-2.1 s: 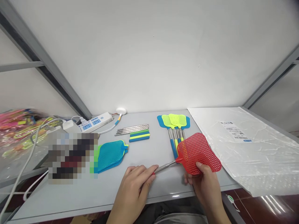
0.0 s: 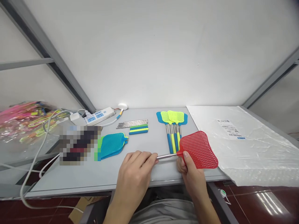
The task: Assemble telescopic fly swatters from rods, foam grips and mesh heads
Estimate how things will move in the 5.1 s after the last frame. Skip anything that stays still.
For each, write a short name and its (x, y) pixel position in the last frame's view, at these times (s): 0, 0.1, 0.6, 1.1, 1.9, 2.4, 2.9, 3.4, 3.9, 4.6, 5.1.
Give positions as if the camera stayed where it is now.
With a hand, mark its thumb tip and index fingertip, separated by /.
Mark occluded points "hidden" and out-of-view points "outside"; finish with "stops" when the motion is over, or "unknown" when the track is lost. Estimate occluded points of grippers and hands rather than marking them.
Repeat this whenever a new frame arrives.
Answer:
red telescopic fly swatter: (182, 153) (183, 153) (183, 152) (174, 158) (174, 167) (202, 159) (211, 170) (199, 179) (190, 166) (201, 172) (184, 167)
left hand: (154, 161)/(158, 157) (154, 160)/(159, 156) (143, 163)/(143, 160) (128, 166)/(118, 186) (158, 181)/(161, 185) (124, 181)/(120, 185) (122, 201)/(126, 200) (109, 179)/(123, 176) (61, 180)/(77, 177) (80, 176)/(89, 185) (79, 174)/(94, 180)
right hand: (185, 151)/(185, 165) (184, 152)/(184, 166) (189, 150)/(190, 167) (175, 158)/(179, 176) (158, 175)/(158, 186) (228, 143)/(228, 162) (187, 161)/(189, 184) (182, 164)/(189, 185) (227, 147)/(236, 167) (231, 156)/(220, 155) (206, 150)/(189, 144)

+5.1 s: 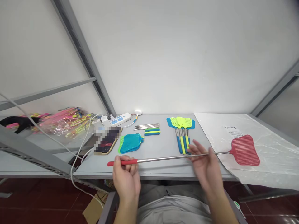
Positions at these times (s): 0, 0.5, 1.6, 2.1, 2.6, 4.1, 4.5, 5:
red telescopic fly swatter: (192, 156) (182, 152) (199, 146) (184, 121) (183, 126) (182, 127) (182, 126) (182, 131)
left hand: (118, 154)/(126, 160) (118, 152)/(124, 158) (183, 160)/(180, 166) (183, 127)/(181, 134) (184, 131)/(182, 134) (184, 132)/(182, 136) (184, 131)/(183, 136) (165, 144)/(161, 153)
right hand: (210, 146)/(196, 142) (221, 149)/(213, 143) (209, 139)/(202, 139) (192, 148)/(190, 142) (186, 148)/(185, 141) unknown

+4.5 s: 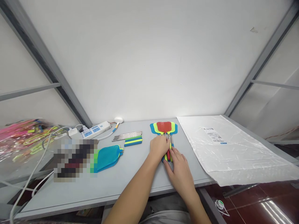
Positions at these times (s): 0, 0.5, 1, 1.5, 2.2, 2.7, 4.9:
blue foam grip: (133, 144) (133, 144) (133, 144) (133, 144) (133, 144) hidden (130, 151)
left hand: (167, 139)/(166, 144) (146, 156)/(141, 169) (141, 167)/(139, 177) (144, 160)/(143, 167) (151, 119)/(147, 120) (151, 120)/(149, 121) (141, 137)/(140, 134)
right hand: (166, 161)/(168, 149) (166, 161)/(166, 152) (147, 176)/(146, 174) (148, 172)/(148, 175) (147, 173)/(150, 179) (148, 173)/(152, 179) (142, 129)/(144, 130)

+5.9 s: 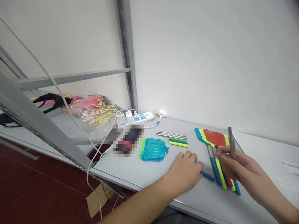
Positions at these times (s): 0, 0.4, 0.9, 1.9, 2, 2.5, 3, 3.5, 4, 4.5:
telescopic metal rod: (232, 144) (255, 165) (244, 162) (223, 170) (220, 171) (199, 156) (198, 156) (196, 156) (196, 157) (238, 162)
blue foam grip: (207, 176) (203, 175) (196, 171) (198, 173) (197, 174) (188, 170) (187, 171) (186, 170) (185, 169) (204, 167)
left hand: (204, 174)/(198, 169) (207, 178)/(203, 175) (196, 174)/(195, 179) (197, 176)/(197, 180) (199, 175)/(199, 179) (193, 171)/(198, 167) (191, 170)/(195, 166) (188, 168)/(192, 168) (188, 168)/(192, 168) (200, 170)/(199, 168)
right hand: (221, 156)/(213, 153) (237, 163)/(220, 167) (214, 154)/(212, 168) (238, 151)/(231, 163) (232, 151)/(228, 169) (194, 134)/(188, 148) (192, 135)/(188, 150) (189, 137)/(186, 150) (191, 137)/(187, 150) (245, 139)/(233, 152)

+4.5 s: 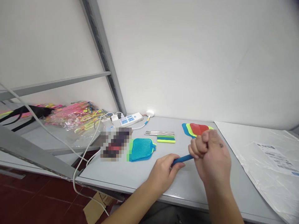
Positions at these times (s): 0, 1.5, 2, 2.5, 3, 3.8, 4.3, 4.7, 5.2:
telescopic metal rod: (206, 151) (157, 148) (127, 147) (130, 148) (139, 143) (144, 144) (153, 138) (195, 131) (203, 142)
blue foam grip: (181, 160) (150, 161) (126, 160) (129, 159) (137, 157) (140, 155) (150, 149) (184, 139) (190, 144)
blue mesh swatter head: (142, 149) (142, 149) (144, 151) (148, 157) (151, 156) (167, 157) (183, 149) (281, 122) (244, 139)
left hand: (182, 163)/(182, 161) (152, 159)/(155, 166) (126, 155)/(132, 154) (132, 154)/(136, 155) (140, 152)/(143, 152) (142, 152)/(144, 148) (157, 149)/(154, 146) (189, 139)/(190, 132) (191, 147)/(197, 140)
right hand: (210, 130)/(202, 143) (160, 149)/(159, 139) (146, 162)/(143, 153) (155, 165)/(151, 164) (150, 179)/(149, 168) (165, 161)/(175, 146) (187, 144)/(187, 147) (283, 125)/(270, 128) (238, 139)/(234, 145)

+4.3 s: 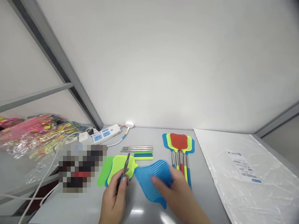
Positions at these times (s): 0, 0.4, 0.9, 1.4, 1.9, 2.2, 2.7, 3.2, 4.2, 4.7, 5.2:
telescopic metal rod: (127, 164) (171, 152) (178, 163) (180, 165) (177, 166) (176, 166) (181, 172) (185, 171) (176, 185) (182, 186) (175, 178)
blue foam grip: (121, 179) (159, 162) (166, 167) hidden hidden hidden hidden (171, 174) (98, 181) (110, 181) (60, 171)
blue mesh swatter head: (154, 180) (243, 145) (212, 159) (209, 157) (203, 156) (203, 157) (209, 159) (223, 165) (279, 202) (275, 200) (281, 181)
left hand: (128, 179)/(128, 172) (164, 161)/(166, 153) (166, 170)/(173, 161) (167, 171)/(174, 162) (166, 172)/(172, 165) (165, 172)/(171, 165) (172, 180)/(177, 171) (169, 176)/(173, 172) (105, 175)/(105, 170) (142, 178)/(149, 178) (87, 170)/(100, 172)
right hand: (158, 175)/(159, 176) (243, 150)/(234, 151) (208, 162)/(205, 167) (207, 160)/(200, 166) (197, 160)/(198, 172) (196, 161)/(197, 174) (187, 165)/(189, 179) (197, 165)/(201, 179) (230, 178)/(236, 197) (179, 177)/(182, 198) (214, 172)/(222, 195)

